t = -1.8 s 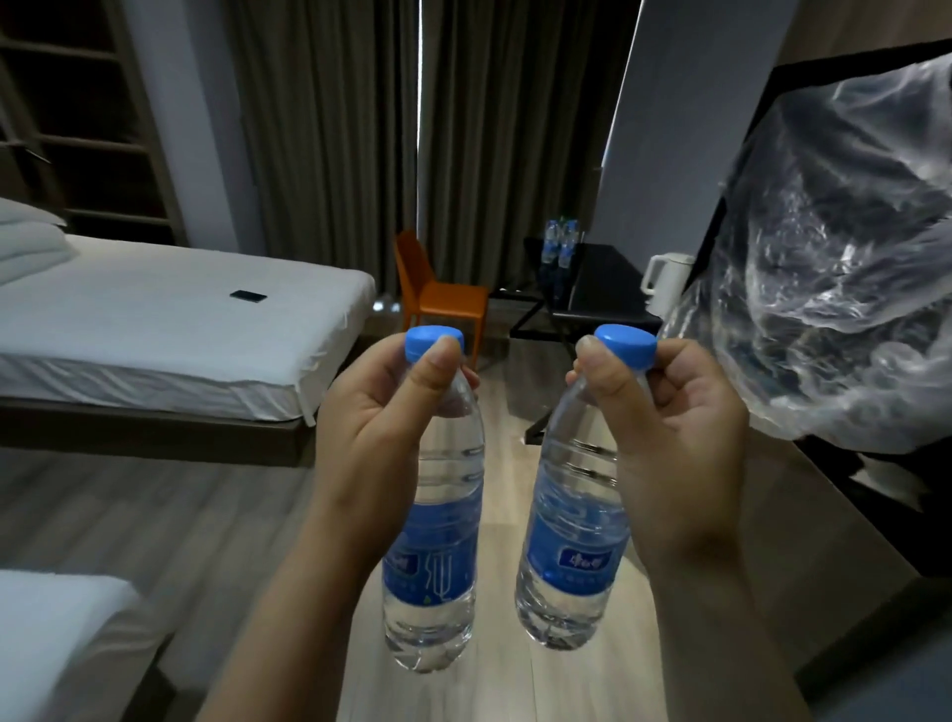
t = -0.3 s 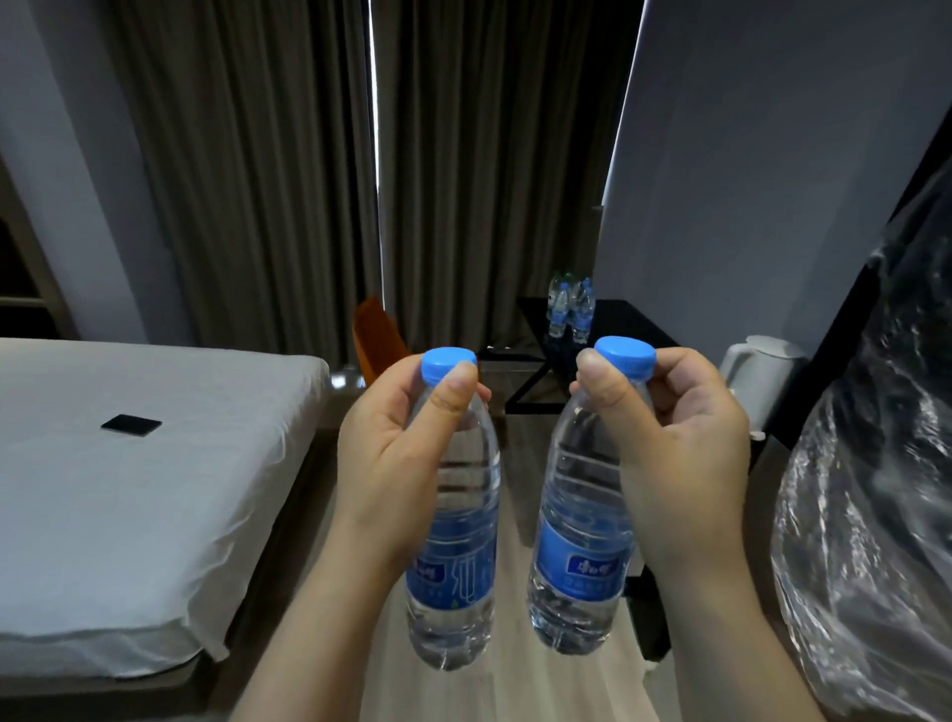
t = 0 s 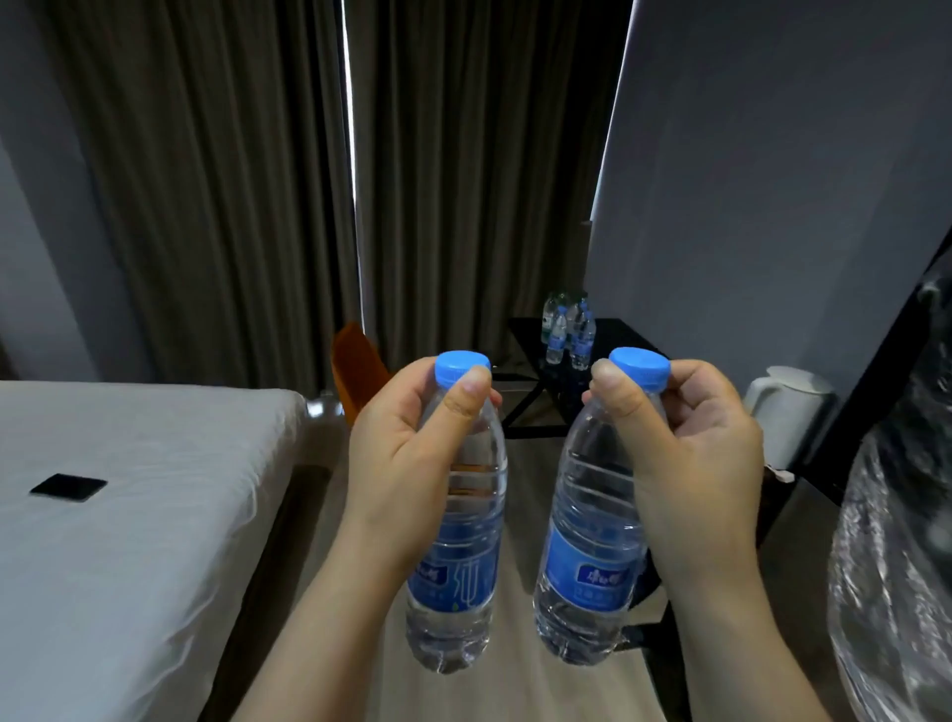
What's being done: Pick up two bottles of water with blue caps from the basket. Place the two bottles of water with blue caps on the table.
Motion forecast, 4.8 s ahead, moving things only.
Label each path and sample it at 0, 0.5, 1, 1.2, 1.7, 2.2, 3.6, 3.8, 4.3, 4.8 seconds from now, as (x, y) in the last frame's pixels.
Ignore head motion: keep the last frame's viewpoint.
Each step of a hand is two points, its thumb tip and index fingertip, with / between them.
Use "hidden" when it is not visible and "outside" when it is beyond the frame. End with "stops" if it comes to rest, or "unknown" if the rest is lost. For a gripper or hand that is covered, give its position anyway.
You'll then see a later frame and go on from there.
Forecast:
blue-capped water bottle: (455, 524) (464, 394) (507, 333) (511, 324) (510, 301) (527, 310) (561, 359) stops
blue-capped water bottle: (598, 518) (537, 361) (563, 305) (562, 299) (547, 281) (555, 288) (590, 327) (588, 330) (584, 335) (586, 344)
left hand: (476, 374)/(490, 388) (482, 284)/(487, 298) (522, 251)/(526, 258) (525, 249)/(529, 257) (520, 240)/(523, 250) (538, 260)/(541, 262) (568, 324)/(570, 321) stops
right hand: (610, 368)/(621, 374) (542, 277)/(553, 284) (566, 245)/(573, 254) (565, 247)/(572, 256) (551, 243)/(559, 249) (559, 259)/(566, 263) (593, 315)/(598, 314) (590, 318)/(595, 315) (586, 324)/(592, 323) (590, 344)/(601, 342)

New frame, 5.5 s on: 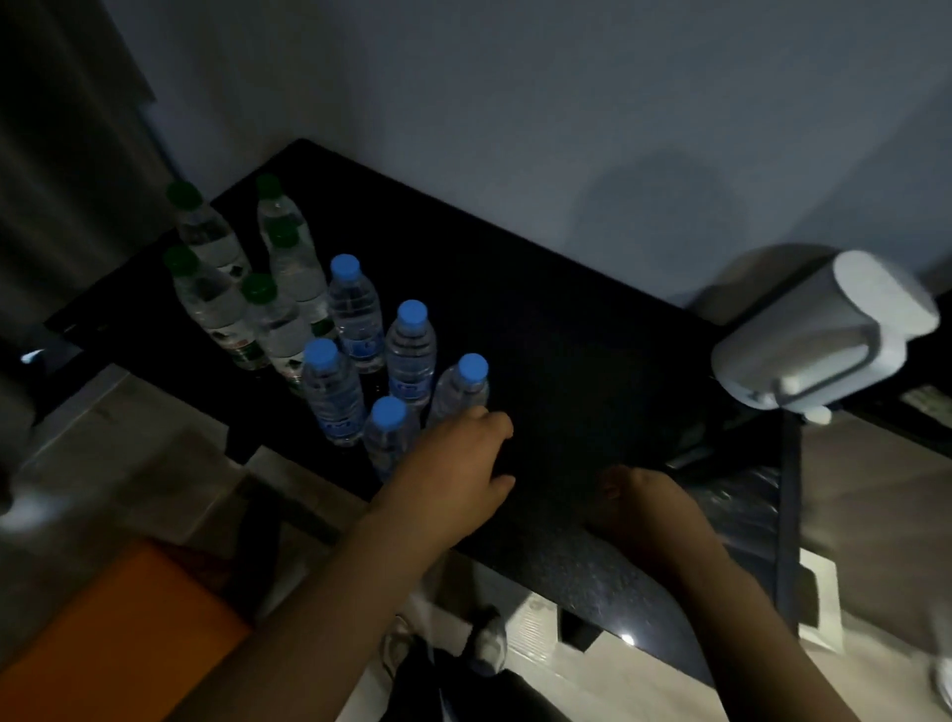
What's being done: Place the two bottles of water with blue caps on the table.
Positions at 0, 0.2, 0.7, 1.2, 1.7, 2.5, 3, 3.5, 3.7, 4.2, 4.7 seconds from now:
left hand: (522, 466)/(522, 421) (573, 512)/(576, 473) outside/(912, 701) outside outside outside outside outside outside outside outside
right hand: (584, 513)/(598, 501) (639, 559)/(648, 537) outside outside outside outside outside outside outside outside outside

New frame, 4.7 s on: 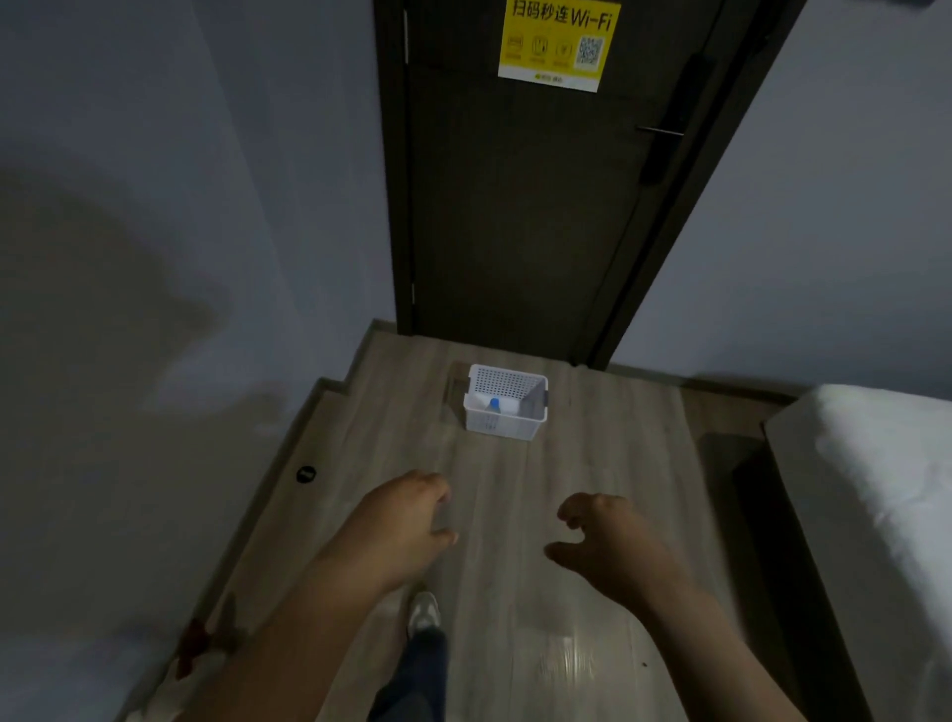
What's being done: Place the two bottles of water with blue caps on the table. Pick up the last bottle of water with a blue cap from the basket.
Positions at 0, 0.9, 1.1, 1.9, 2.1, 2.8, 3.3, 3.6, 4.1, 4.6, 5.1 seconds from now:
blue-capped water bottle: (492, 414) (492, 414) (492, 414) (492, 414) (492, 414) (489, 410) (487, 363) (481, 331) (464, 277) (414, 287) (426, 545)
left hand: (458, 520)/(450, 495) (465, 298)/(457, 295) (476, 280)/(466, 279) (456, 361)/(448, 357) (451, 383)/(443, 379) (448, 400)/(442, 396) (447, 357)/(442, 356) (444, 328)/(435, 328) (442, 291)/(427, 292) (409, 326)/(388, 333) (482, 654)/(441, 705)
right hand: (542, 545)/(553, 506) (520, 311)/(524, 305) (528, 295)/(531, 290) (499, 356)/(503, 352) (493, 379)/(497, 375) (490, 402)/(494, 397) (487, 354)/(490, 347) (481, 319)/(482, 312) (466, 265)/(462, 251) (420, 270)/(412, 260) (433, 507)/(407, 514)

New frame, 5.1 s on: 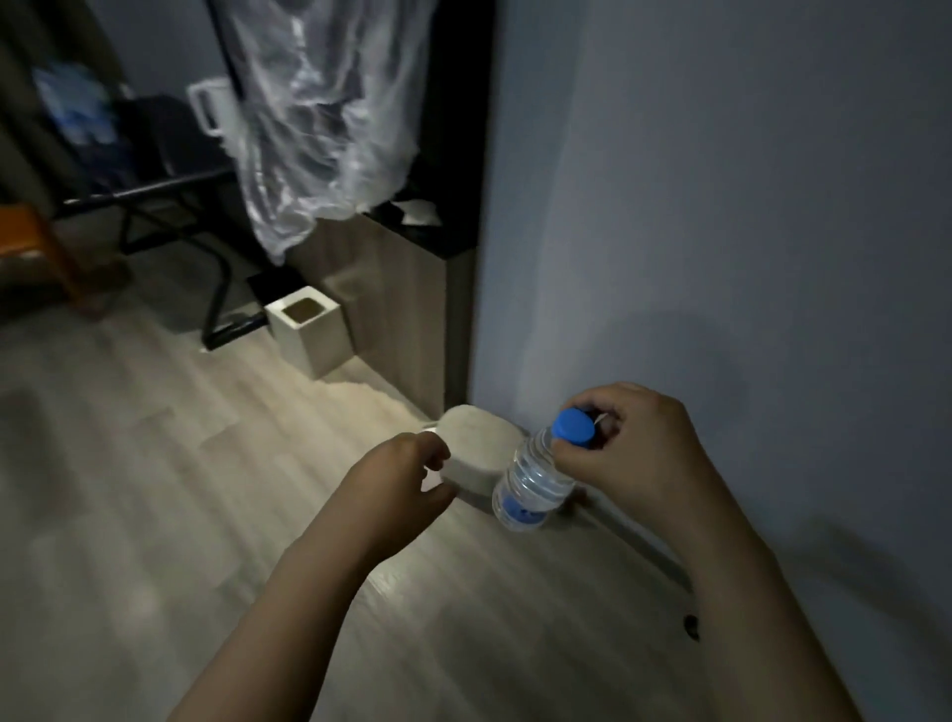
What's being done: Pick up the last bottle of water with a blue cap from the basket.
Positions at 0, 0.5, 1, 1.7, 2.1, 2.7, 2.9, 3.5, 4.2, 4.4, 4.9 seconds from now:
blue-capped water bottle: (538, 476) (319, 361) (233, 279) outside outside outside outside outside outside outside outside
left hand: (459, 481)/(453, 451) (249, 403)/(238, 384) (183, 326)/(166, 316) outside outside outside outside outside outside outside outside
right hand: (557, 451)/(558, 428) (302, 322)/(296, 301) (205, 238)/(193, 221) outside outside outside outside outside outside outside outside

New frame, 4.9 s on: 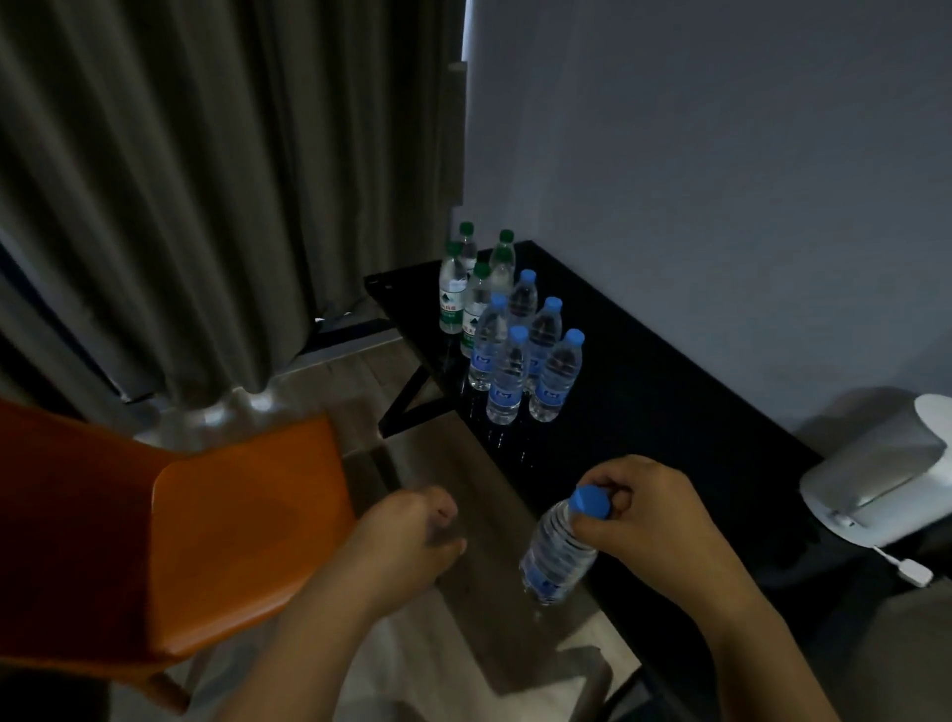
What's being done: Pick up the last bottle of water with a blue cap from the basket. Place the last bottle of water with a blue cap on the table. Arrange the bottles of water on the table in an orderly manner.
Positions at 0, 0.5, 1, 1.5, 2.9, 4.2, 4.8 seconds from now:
blue-capped water bottle: (561, 548) (571, 438) (565, 412) (558, 409) (534, 341) hidden hidden
green-capped water bottle: (452, 289) (452, 289) (452, 289) (452, 289) (452, 289) (457, 290) (448, 262)
green-capped water bottle: (476, 308) (476, 308) (476, 308) (476, 308) (476, 308) (476, 300) (482, 257)
left hand: (462, 533)/(459, 502) (479, 424)/(473, 408) (493, 396)/(490, 387) (487, 377)/(484, 371) (440, 275)/(436, 269) (456, 259)/(461, 252) (452, 226)/(455, 218)
right hand: (571, 525)/(573, 500) (574, 427)/(578, 410) (570, 409)/(576, 395) (567, 402)/(569, 387) (489, 264)/(490, 257) (475, 272)/(484, 269) (484, 228)/(495, 225)

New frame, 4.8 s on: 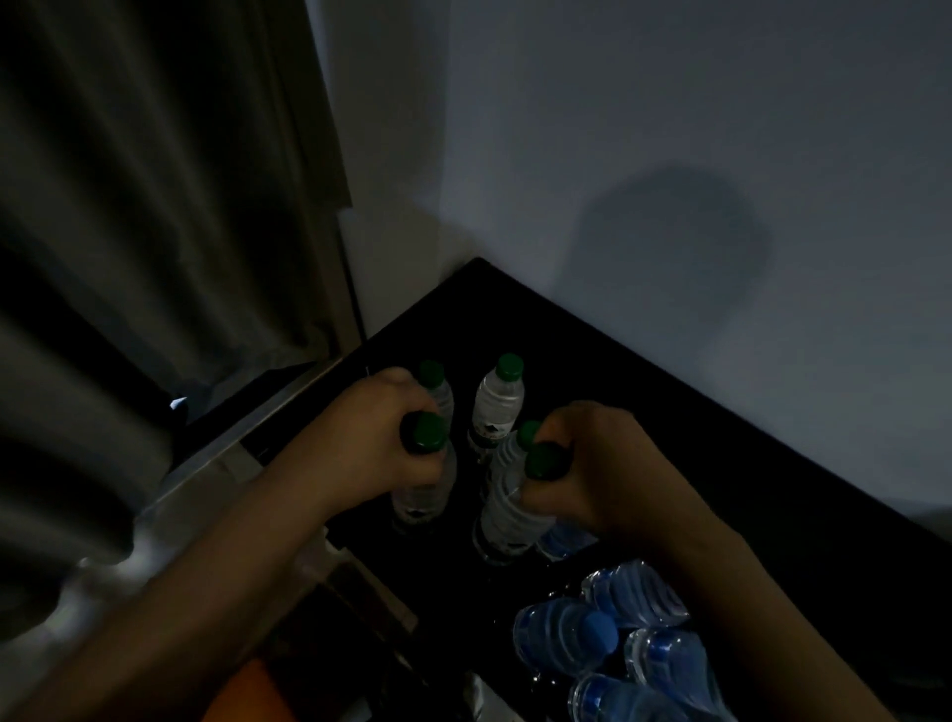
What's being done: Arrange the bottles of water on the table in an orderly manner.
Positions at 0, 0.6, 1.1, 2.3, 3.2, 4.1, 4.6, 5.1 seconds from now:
green-capped water bottle: (424, 476) (478, 292) (498, 158) (524, 223) (517, 232) stops
green-capped water bottle: (519, 506) (622, 293) (600, 187) (570, 241) (566, 256) (552, 259) stops
left hand: (436, 459)/(433, 432) (498, 198)/(495, 170) (522, 90)/(512, 68) (540, 205)/(538, 192) (528, 215)/(524, 201) (531, 213)/(526, 203) (533, 208)/(529, 206) (534, 206)/(531, 195)
right hand: (529, 483)/(549, 467) (647, 185)/(665, 174) (617, 84)/(644, 81) (580, 198)/(591, 196) (575, 216)/(587, 214) (562, 224)/(576, 227) (559, 222)/(575, 220) (566, 240)/(586, 228)

